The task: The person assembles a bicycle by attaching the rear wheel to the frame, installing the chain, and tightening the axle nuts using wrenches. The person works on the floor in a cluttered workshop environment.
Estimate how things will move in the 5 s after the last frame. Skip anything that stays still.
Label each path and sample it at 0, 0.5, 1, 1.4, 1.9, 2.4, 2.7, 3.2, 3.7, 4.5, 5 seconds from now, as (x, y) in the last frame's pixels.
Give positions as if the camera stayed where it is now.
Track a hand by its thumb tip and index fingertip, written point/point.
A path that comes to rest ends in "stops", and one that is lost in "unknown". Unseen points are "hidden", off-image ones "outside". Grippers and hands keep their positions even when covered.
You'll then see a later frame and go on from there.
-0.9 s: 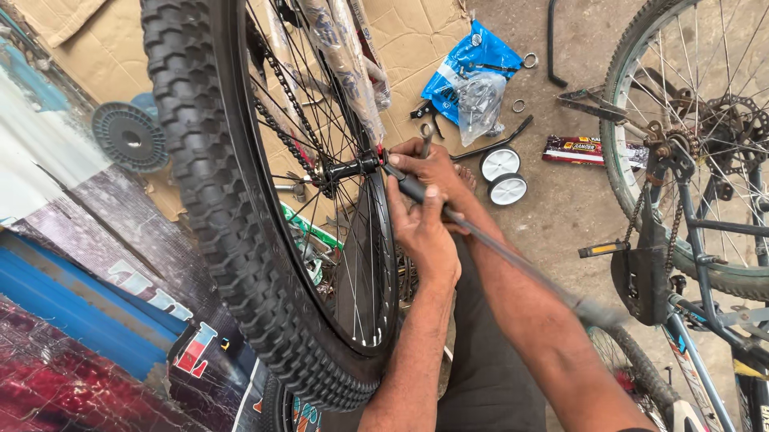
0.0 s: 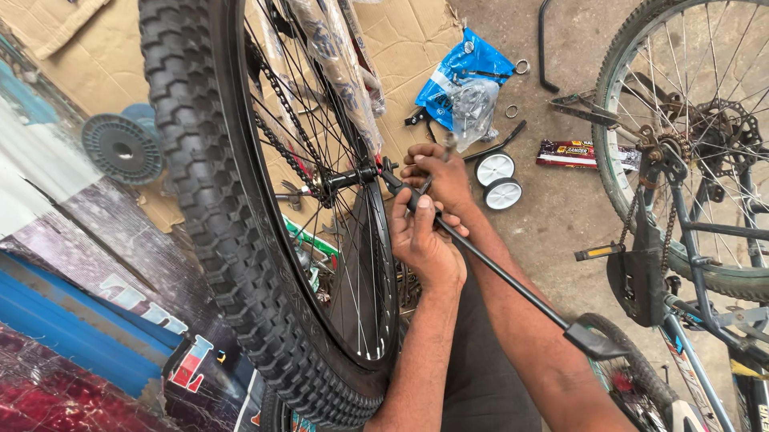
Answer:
black bicycle kickstand: (505, 275) (505, 267) (504, 271) (507, 272) (504, 276) (510, 271) (514, 271) (515, 269) (513, 271) (512, 276) (522, 239)
silver ring wrench: (435, 172) (440, 167) (420, 172) (435, 178) (428, 180) (429, 172) (428, 170) (437, 170) (428, 173) (441, 175) (420, 161)
left hand: (424, 202)/(411, 189) (423, 198)/(411, 184) (425, 201)/(409, 188) (424, 201)/(410, 188) (424, 203)/(410, 190) (426, 202)/(412, 190) (428, 203)/(415, 189) (430, 202)/(415, 189) (429, 201)/(415, 189) (426, 199)/(412, 184) (444, 203)/(436, 181)
right hand: (417, 157)/(410, 151) (423, 162)/(414, 156) (398, 163)/(395, 149) (404, 162)/(401, 160) (405, 165)/(401, 158) (406, 166)/(406, 154) (403, 157)/(404, 153) (411, 161)/(404, 148) (403, 154)/(404, 159) (420, 178)/(409, 142) (391, 154)/(399, 162)

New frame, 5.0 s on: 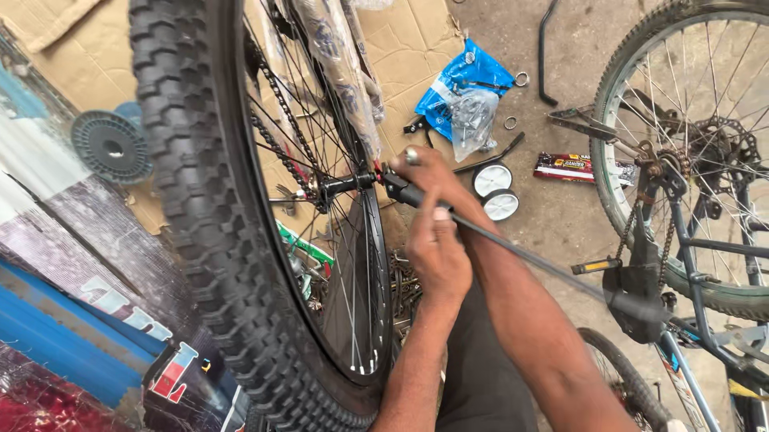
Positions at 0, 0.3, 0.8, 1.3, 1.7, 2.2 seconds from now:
black bicycle kickstand: (521, 253) (521, 256) (523, 268) (531, 263) stops
left hand: (443, 214)/(435, 191) (465, 218)/(452, 204) (475, 199)/(453, 207) (479, 198)/(463, 201) (512, 214)/(494, 218) (525, 229)/(506, 231)
right hand: (389, 162)/(397, 170) (386, 154)/(395, 161) (405, 154)/(399, 134) (399, 173)/(393, 163) (405, 183)/(405, 174) (388, 164)/(398, 164)

